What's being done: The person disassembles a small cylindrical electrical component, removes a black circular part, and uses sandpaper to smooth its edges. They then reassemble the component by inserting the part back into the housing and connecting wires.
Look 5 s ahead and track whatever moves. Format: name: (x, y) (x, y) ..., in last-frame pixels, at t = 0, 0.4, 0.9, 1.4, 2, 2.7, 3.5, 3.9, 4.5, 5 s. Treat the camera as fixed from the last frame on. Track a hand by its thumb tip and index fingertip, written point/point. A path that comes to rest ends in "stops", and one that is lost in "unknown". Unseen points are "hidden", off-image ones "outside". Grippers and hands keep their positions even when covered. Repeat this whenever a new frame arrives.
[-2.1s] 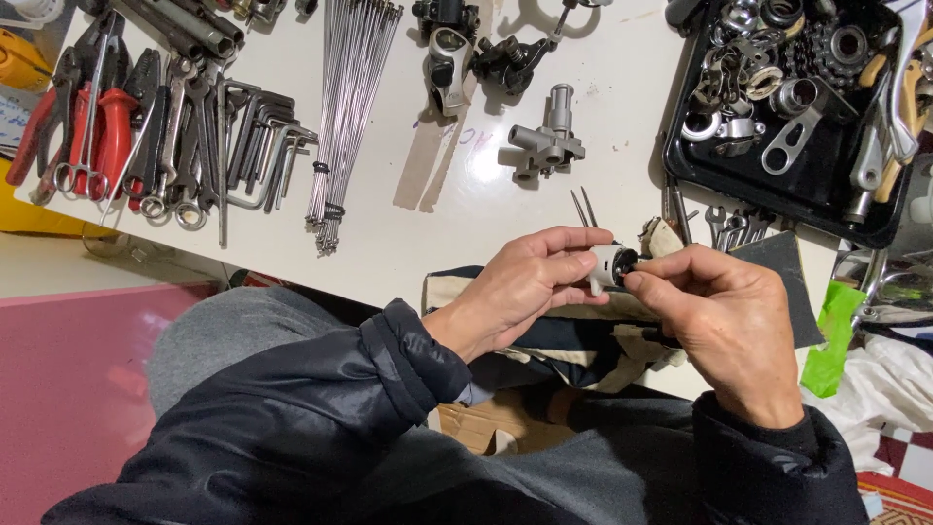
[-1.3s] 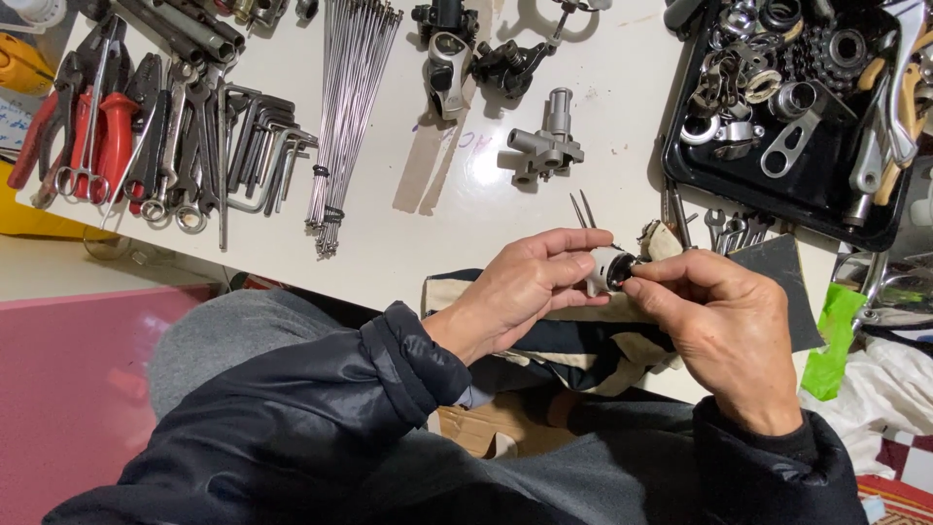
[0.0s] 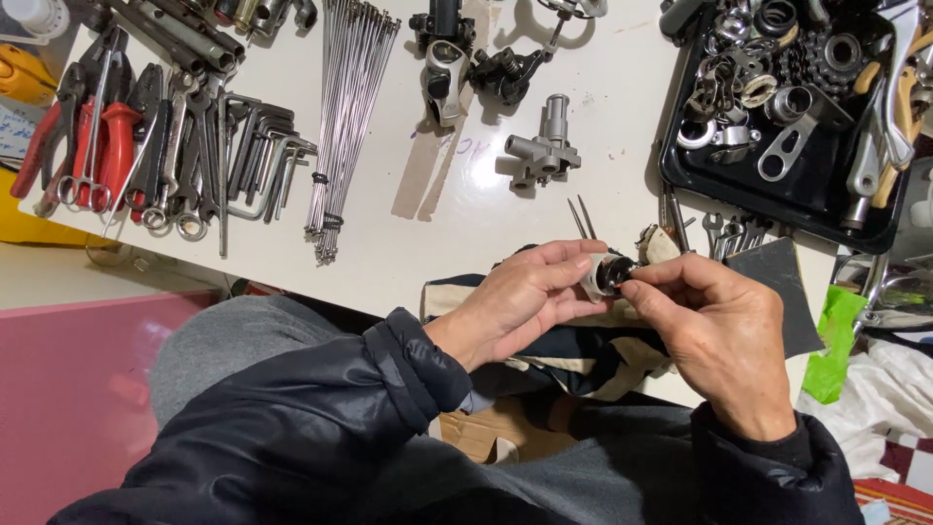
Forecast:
left hand: (589, 261)/(608, 249) (592, 259)/(608, 252) (589, 260)/(611, 252) (595, 269)/(614, 256) (591, 273)/(608, 240) (590, 283)/(611, 237) (587, 281)/(611, 241) (586, 275)/(607, 245) (589, 270)/(603, 243) (592, 270)/(605, 245)

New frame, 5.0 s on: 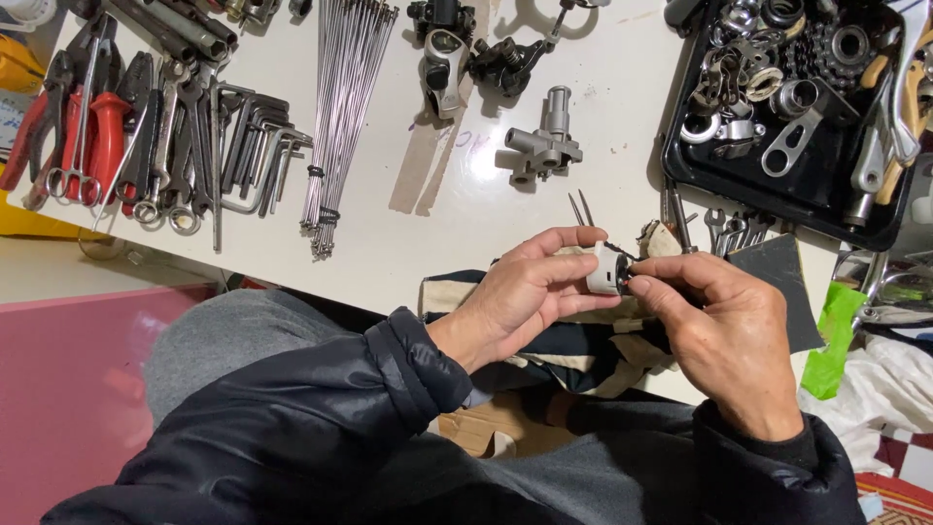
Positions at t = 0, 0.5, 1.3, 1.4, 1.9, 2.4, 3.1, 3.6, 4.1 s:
black circular switch cap with wires: (624, 273) (627, 273) (620, 277) (620, 278) (620, 278) (619, 282) (615, 280) (613, 277) (605, 271)
left hand: (593, 264)/(606, 238) (596, 264)/(609, 239) (597, 259)/(609, 252) (596, 259)/(610, 256) (597, 259)/(613, 251) (597, 259)/(614, 260) (596, 256)/(616, 256) (593, 255)/(610, 256) (584, 252)/(602, 244)
right hand: (637, 285)/(634, 272) (640, 284)/(639, 273) (636, 288)/(633, 289) (637, 286)/(631, 290) (634, 287)/(632, 294) (635, 285)/(630, 295) (627, 282)/(631, 301) (624, 278)/(628, 297) (618, 275)/(622, 294)

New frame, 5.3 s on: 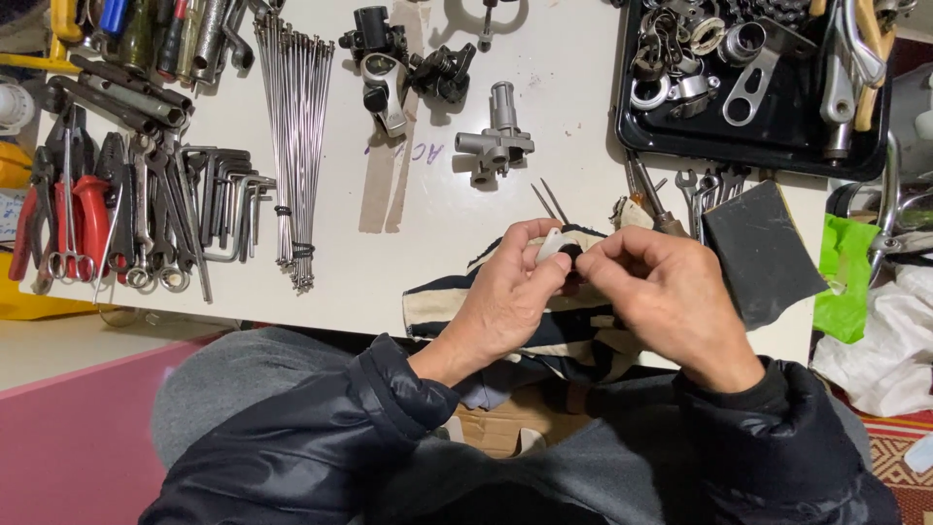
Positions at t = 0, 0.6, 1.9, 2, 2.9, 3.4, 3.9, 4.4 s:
white cylindrical switch housing: (553, 249) (550, 242) (576, 233) (577, 233) (577, 226) (585, 229) stops
black circular switch cap with wires: (570, 257) (565, 256) (579, 252) (579, 252) (583, 247) stops
left hand: (563, 258)/(561, 229) (552, 246)/(563, 226) (575, 247)/(577, 209) (577, 246)/(579, 208) (577, 241)/(578, 203) (571, 246)/(583, 208) stops
right hand: (586, 259)/(585, 276) (588, 271)/(572, 229) (585, 265)/(581, 219) (586, 264)/(583, 216) (591, 261)/(595, 211) (601, 262)/(599, 211) (592, 260)/(592, 206) (590, 253)/(593, 218)

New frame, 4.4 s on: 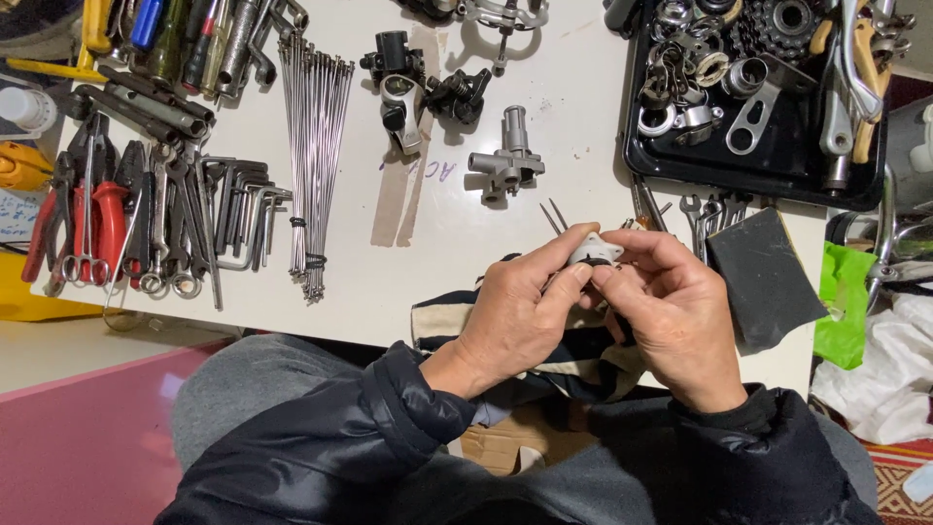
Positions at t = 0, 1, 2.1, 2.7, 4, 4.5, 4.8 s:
white cylindrical switch housing: (595, 251) (594, 251) (579, 249) (576, 247) (583, 261) (571, 253) (577, 255)
left hand: (581, 271)/(599, 228) (580, 267)/(598, 230) (573, 262)/(579, 227) (578, 261)/(570, 231) (577, 273)/(585, 242) (562, 255)/(569, 231) (567, 258)/(571, 235)
right hand: (599, 271)/(602, 238) (599, 269)/(602, 236) (588, 273)/(612, 244) (603, 269)/(601, 260) (593, 280)/(595, 248) (581, 289)/(591, 241) (583, 281)/(601, 260)

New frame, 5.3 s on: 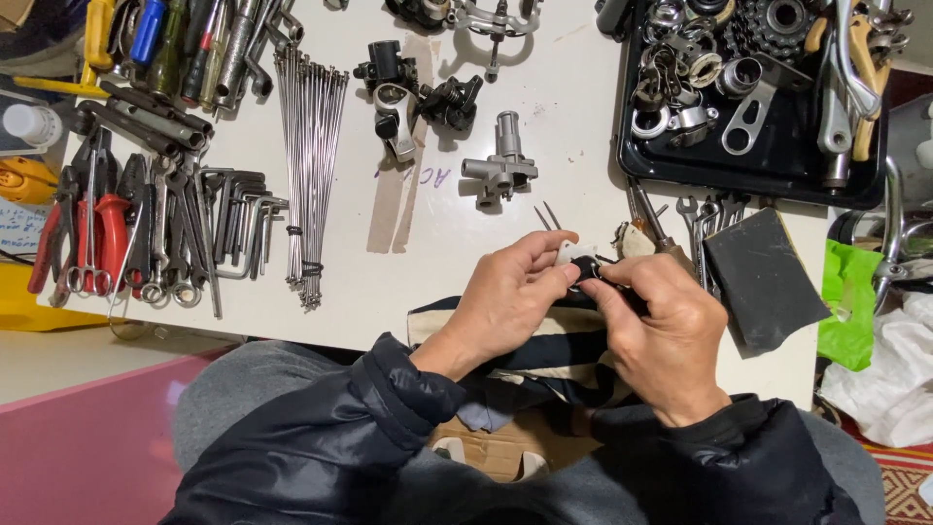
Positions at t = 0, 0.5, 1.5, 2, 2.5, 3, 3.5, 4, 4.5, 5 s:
white cylindrical switch housing: (574, 258) (570, 263) (566, 280) (564, 297) (567, 300) (558, 307) (557, 308) (574, 263) (593, 269) (600, 275)
black circular switch cap with wires: (585, 270) (582, 274) (580, 277) (577, 287) (579, 289) (573, 296) (575, 297) (581, 280) (597, 288) (599, 292)
left hand: (570, 268)/(573, 239) (564, 273)/(566, 245) (566, 267)/(566, 259) (565, 279)/(575, 279) (570, 279)/(579, 286) (567, 287)/(569, 299) (574, 286)/(579, 295) (576, 267)/(593, 241) (594, 286)/(609, 246) (600, 289)/(618, 253)
right hand: (589, 278)/(600, 276) (587, 285)/(599, 283) (582, 288)/(582, 262) (590, 297)/(583, 282) (589, 305)/(578, 289) (589, 311)/(572, 290) (584, 308)/(574, 290) (600, 286)/(591, 267) (608, 297)/(622, 279) (614, 302)/(630, 283)

